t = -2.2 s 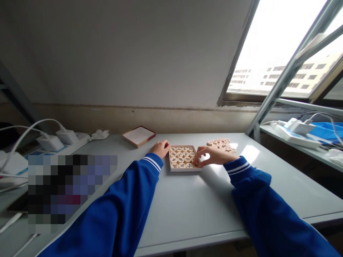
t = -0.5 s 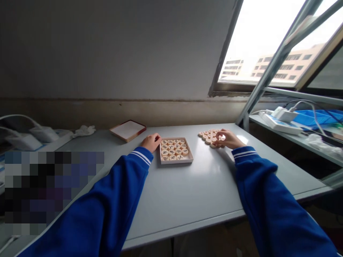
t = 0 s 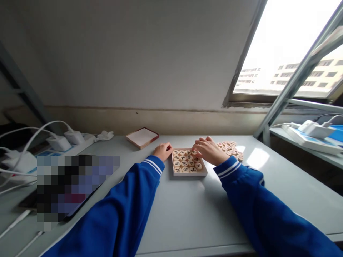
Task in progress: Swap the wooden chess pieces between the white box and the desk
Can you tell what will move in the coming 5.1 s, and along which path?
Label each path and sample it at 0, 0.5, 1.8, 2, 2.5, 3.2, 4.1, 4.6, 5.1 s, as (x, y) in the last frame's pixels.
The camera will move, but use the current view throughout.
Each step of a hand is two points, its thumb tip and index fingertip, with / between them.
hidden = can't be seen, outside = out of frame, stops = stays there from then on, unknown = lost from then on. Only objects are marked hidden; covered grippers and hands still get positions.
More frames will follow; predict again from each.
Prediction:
round wooden chess piece: (195, 153) (211, 140) hidden hidden hidden hidden hidden hidden hidden
round wooden chess piece: (198, 165) (198, 165) (199, 161) (200, 159) (211, 151) (244, 149) hidden hidden hidden
round wooden chess piece: (199, 170) (199, 170) (199, 170) (199, 170) (199, 170) (199, 170) (201, 171) (253, 158) (247, 154)
right hand: (193, 154)/(193, 152) (211, 140)/(213, 138) (198, 162)/(197, 160) (199, 162)/(197, 160) (212, 152)/(212, 149) (241, 150)/(241, 148) (200, 174)/(199, 169) (247, 153)/(253, 153) (249, 153)/(251, 151)

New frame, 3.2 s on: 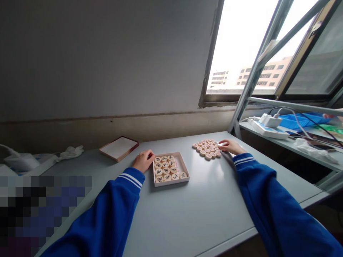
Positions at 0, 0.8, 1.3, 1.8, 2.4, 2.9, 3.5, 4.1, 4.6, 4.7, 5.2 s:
round wooden chess piece: (183, 175) (182, 176) (228, 153) (223, 150) stops
round wooden chess piece: (171, 163) (171, 163) (171, 163) (171, 163) (171, 163) (171, 163) (171, 163) (170, 162) (194, 145) hidden hidden
right hand: (218, 147)/(217, 145) (181, 179)/(181, 174) (223, 149)/(227, 148) (224, 148)/(226, 146) (182, 156)/(171, 156) (172, 156)/(171, 151) (186, 150)/(184, 143) (171, 162)/(169, 160) (193, 149)/(191, 146) (186, 152)/(183, 149) (176, 170)/(171, 167)

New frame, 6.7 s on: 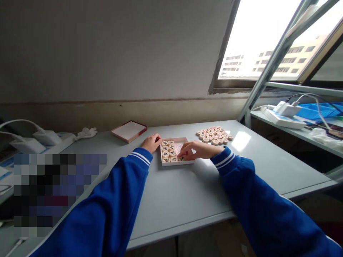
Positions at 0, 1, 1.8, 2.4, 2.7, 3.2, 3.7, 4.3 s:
round wooden chess piece: (170, 143) (170, 143) (194, 133) hidden hidden hidden hidden hidden
round wooden chess piece: (171, 148) (171, 148) (171, 148) (171, 150) (172, 148) (195, 137) hidden hidden
round wooden chess piece: (173, 153) (173, 153) (173, 153) (173, 153) (173, 153) (173, 153) (172, 153) (195, 139)
right hand: (185, 160)/(178, 158) (200, 144)/(199, 143) (194, 134)/(194, 132) (176, 154)/(170, 147) (174, 150)/(171, 147) (197, 140)/(194, 136) (174, 157)/(170, 152) (196, 145)/(192, 142)

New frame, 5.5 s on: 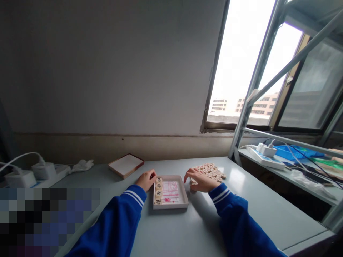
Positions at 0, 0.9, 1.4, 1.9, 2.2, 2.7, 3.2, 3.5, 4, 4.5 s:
round wooden chess piece: (159, 181) (159, 181) (160, 183) (173, 174) hidden hidden hidden hidden hidden hidden
round wooden chess piece: (159, 194) (159, 194) (159, 194) (159, 194) (159, 194) (159, 194) (159, 194) (158, 198) (184, 177) hidden
right hand: (193, 188)/(186, 184) (194, 184)/(190, 171) (167, 188)/(161, 182) (174, 178)/(174, 173) (187, 174)/(187, 167) (165, 190)/(164, 184) (186, 177)/(182, 169) (165, 203)/(159, 196) (186, 183)/(183, 177) (165, 201)/(159, 197)

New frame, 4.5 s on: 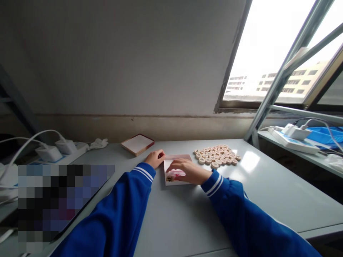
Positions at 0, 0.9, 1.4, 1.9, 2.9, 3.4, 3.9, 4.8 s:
round wooden chess piece: (170, 178) (208, 161) (207, 165) (207, 165) hidden hidden hidden hidden
folded red-printed chessboard sheet: (178, 173) (178, 173) (178, 173) (178, 173) (187, 173) (222, 188) (222, 204) (178, 170)
left hand: (165, 155)/(165, 157) (165, 155)/(165, 157) (165, 155)/(165, 157) (165, 155)/(166, 157) (165, 156)/(165, 158) (162, 147)/(162, 147) (160, 146)/(163, 146) (170, 160)/(174, 156)
right hand: (176, 175)/(169, 171) (209, 167)/(208, 160) (215, 165)/(220, 167) (208, 168)/(212, 169) (181, 170)/(182, 170) (217, 175)/(217, 168) (217, 193)/(215, 189) (177, 161)/(172, 159)

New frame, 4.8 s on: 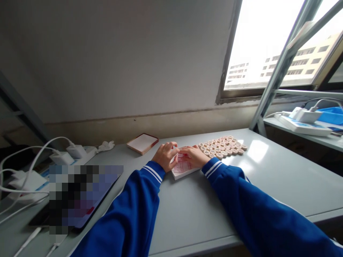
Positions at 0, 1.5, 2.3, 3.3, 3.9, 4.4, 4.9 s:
folded red-printed chessboard sheet: (183, 164) (185, 165) (182, 168) (180, 172) stops
shallow white square box: (185, 164) (186, 165) (183, 167) (182, 172) stops
round wooden chess piece: hidden hidden hidden (212, 154) (184, 156) (175, 161) (173, 160)
left hand: (175, 156)/(178, 152) (175, 159)/(178, 149) (175, 159)/(179, 150) (170, 149)/(168, 143) (172, 153)/(172, 154) (178, 162)/(174, 156) (176, 158)/(174, 156)
right hand: (182, 156)/(177, 155) (186, 162)/(181, 155) (184, 158)/(183, 158) (214, 159)/(213, 154) (186, 160)/(185, 156) (195, 152)/(195, 150) (196, 153)/(197, 151)

